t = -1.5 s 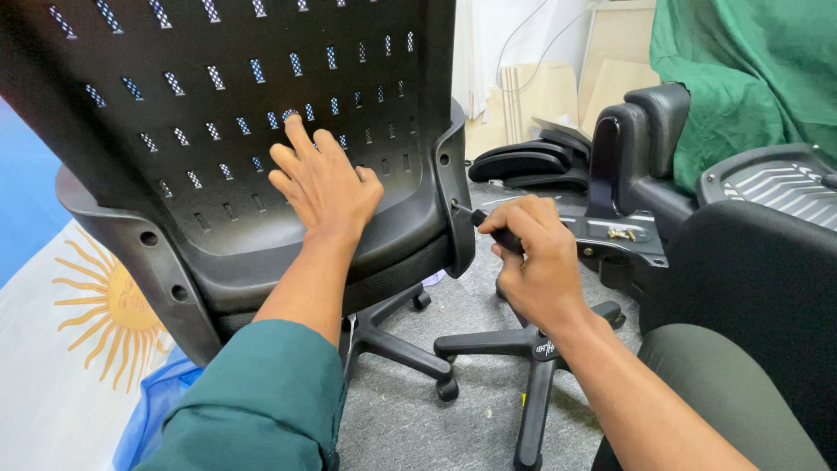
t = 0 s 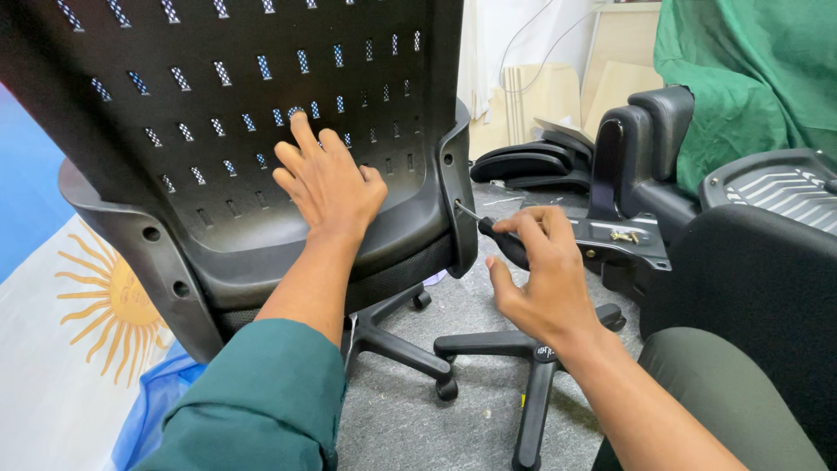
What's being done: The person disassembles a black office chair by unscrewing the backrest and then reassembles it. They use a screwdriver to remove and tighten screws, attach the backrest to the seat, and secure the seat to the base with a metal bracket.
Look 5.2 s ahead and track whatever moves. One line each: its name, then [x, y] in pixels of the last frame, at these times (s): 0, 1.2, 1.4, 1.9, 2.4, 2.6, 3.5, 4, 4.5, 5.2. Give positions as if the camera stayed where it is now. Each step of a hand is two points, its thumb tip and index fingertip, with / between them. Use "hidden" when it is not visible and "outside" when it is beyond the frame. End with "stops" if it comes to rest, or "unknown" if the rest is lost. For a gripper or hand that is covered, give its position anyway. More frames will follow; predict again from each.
black perforated chair backrest: [272, 113] [275, 132] [284, 153] [279, 151] [279, 146] stops
left hand: [360, 175]/[333, 155] [452, 222]/[447, 175] [458, 219]/[440, 153] [451, 221]/[436, 144] [454, 216]/[441, 194] stops
right hand: [502, 262]/[501, 233] [506, 250]/[516, 238] [508, 253]/[520, 238] [512, 255]/[523, 226] [499, 242]/[507, 222] [525, 228]/[523, 236] [503, 256]/[493, 233] [508, 257]/[509, 222] [513, 246]/[520, 226] [508, 255]/[510, 231]

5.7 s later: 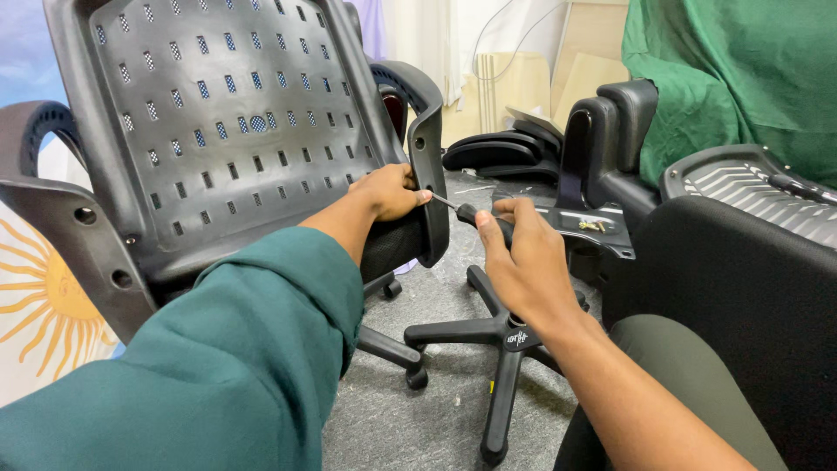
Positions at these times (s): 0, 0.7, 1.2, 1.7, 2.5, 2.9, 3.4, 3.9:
black-handled screwdriver: [476, 218] [476, 212] [477, 215] [478, 208] [479, 208] [481, 213] [472, 246] [423, 420]
right hand: [483, 220]/[499, 208] [469, 228]/[487, 200] [486, 220]/[506, 202] [482, 218]/[490, 203] [480, 227]/[479, 197] [487, 233]/[486, 206] [489, 232]/[499, 205] [474, 274]/[476, 263]

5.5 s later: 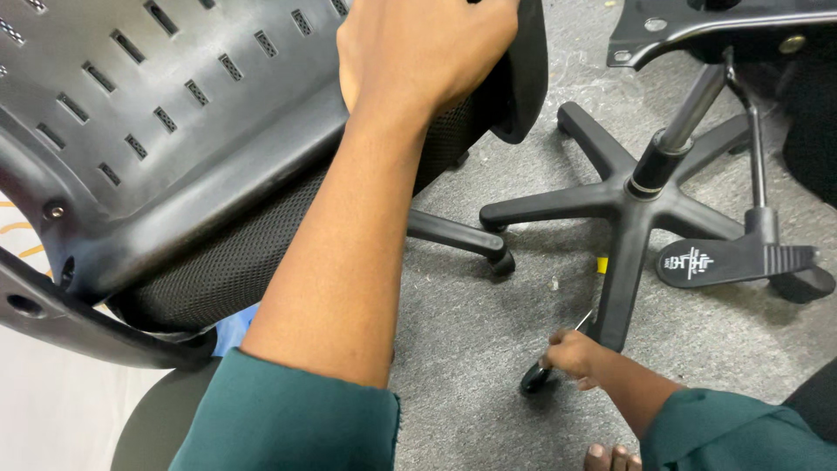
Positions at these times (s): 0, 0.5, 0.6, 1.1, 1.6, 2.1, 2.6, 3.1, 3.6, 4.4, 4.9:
black-handled screwdriver: [552, 360] [571, 361] [574, 365] [527, 271] [574, 156] outside outside outside hidden hidden hidden
black perforated chair backrest: [144, 65] [136, 43] [135, 39] [127, 16] outside outside outside outside outside stops
right hand: [544, 364]/[551, 344] [550, 384]/[556, 359] [550, 381]/[559, 364] [520, 279]/[523, 273] [558, 179]/[564, 165] [665, 71]/[678, 33] [702, 99]/[704, 46] [680, 52]/[664, 25] [725, 12]/[708, 3] [741, 4]/outside outside

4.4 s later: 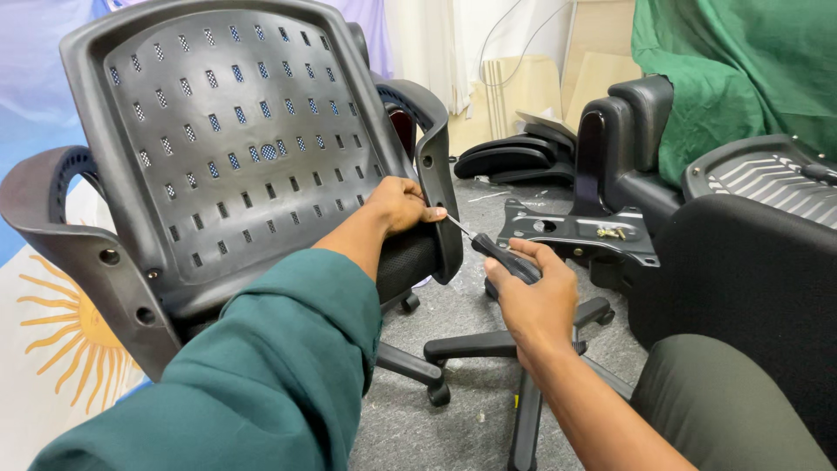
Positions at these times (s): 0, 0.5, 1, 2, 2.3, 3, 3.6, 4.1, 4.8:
black-handled screwdriver: [494, 251] [492, 240] [499, 243] [498, 229] stops
right hand: [491, 266]/[506, 246] [508, 245]/[513, 237] [498, 257]/[509, 238] [504, 241]/[514, 223] [512, 234]/[518, 226] [506, 234]/[517, 216] [502, 232]/[522, 216] [502, 240]/[511, 218] [500, 242]/[506, 218]

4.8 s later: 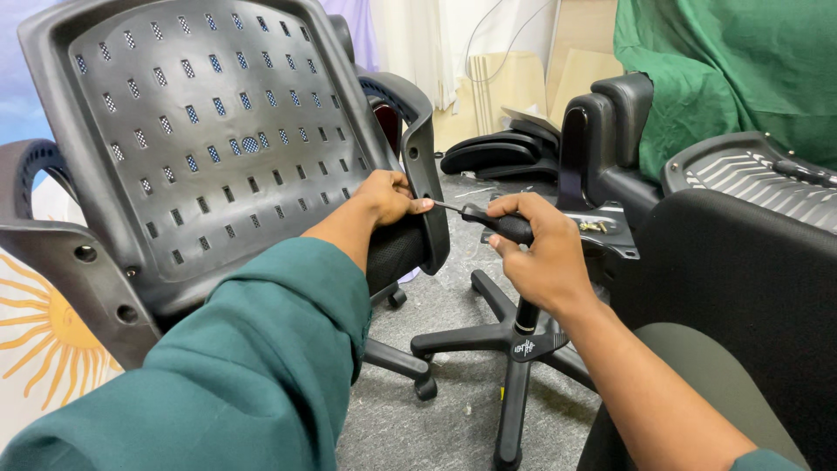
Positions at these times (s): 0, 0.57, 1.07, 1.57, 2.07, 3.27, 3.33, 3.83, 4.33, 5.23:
black-handled screwdriver: [487, 220] [490, 223] [486, 228] [487, 228] [430, 358] [430, 358] [430, 358] [401, 391] [409, 407] [425, 242]
black perforated chair backrest: [230, 141] [233, 141] [230, 141] [229, 143] [235, 143] [249, 151] [251, 154] [256, 185] [259, 211] [243, 142]
right hand: [490, 238]/[495, 214] [497, 244]/[502, 222] [491, 243]/[498, 216] [498, 230]/[510, 216] [476, 240]/[485, 231] [431, 366]/[432, 363] [430, 376]/[432, 370] [446, 440]/[437, 425] [436, 460]/[445, 455] [441, 280]/[446, 289]

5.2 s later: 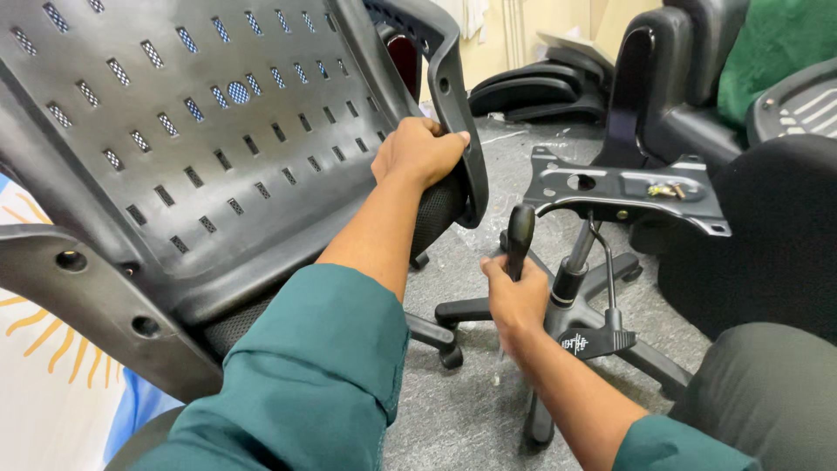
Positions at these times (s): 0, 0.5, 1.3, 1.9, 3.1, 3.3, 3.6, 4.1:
black-handled screwdriver: [517, 255] [512, 138] [503, 139] [676, 134] [679, 99] [682, 60] [614, 153] [588, 165]
left hand: [466, 139]/[445, 143] [452, 154]/[437, 157] [452, 163]/[446, 176] [448, 162]/[440, 175] [447, 164]/[440, 178] [447, 164]/[440, 177] [450, 165]/[441, 176] [452, 163]/[445, 172]
right hand: [486, 262]/[492, 273] [477, 167]/[484, 161] [465, 177]/[477, 181] [616, 162]/[628, 164] [641, 104]/[662, 123] [646, 85]/[641, 85] [591, 156]/[580, 140] [565, 195]/[575, 167]

